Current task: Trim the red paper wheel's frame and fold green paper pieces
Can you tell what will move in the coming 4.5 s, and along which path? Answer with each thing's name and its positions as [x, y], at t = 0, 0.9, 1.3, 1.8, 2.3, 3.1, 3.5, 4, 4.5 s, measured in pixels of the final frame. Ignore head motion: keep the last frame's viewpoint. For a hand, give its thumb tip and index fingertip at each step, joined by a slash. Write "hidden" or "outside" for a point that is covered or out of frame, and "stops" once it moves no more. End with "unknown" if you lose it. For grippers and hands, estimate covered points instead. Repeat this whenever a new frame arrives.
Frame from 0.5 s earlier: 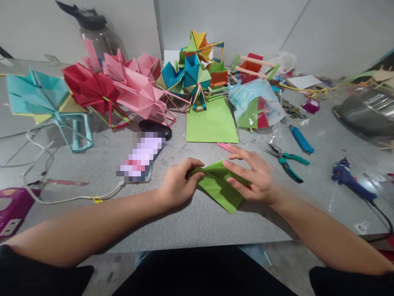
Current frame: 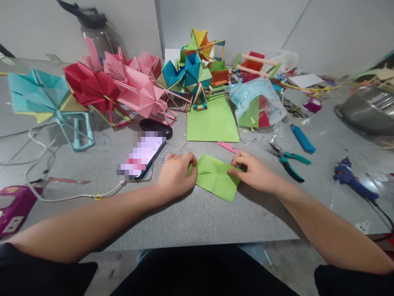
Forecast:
folded green paper piece: [216, 177] [209, 168] stops
left hand: [192, 168]/[195, 168] [205, 219]/[211, 184] [208, 216]/[213, 184] [208, 216]/[213, 184] [209, 216]/[214, 183] [208, 214]/[212, 184] [200, 170]/[200, 174] [198, 164]/[197, 170] [196, 164]/[193, 166]
right hand: [227, 169]/[235, 174] [226, 173]/[220, 158] [220, 188]/[217, 182] [218, 183]/[214, 179] [217, 181]/[210, 169] [213, 181]/[212, 182] [213, 180]/[213, 183] [213, 179]/[222, 184] [213, 179]/[225, 182]

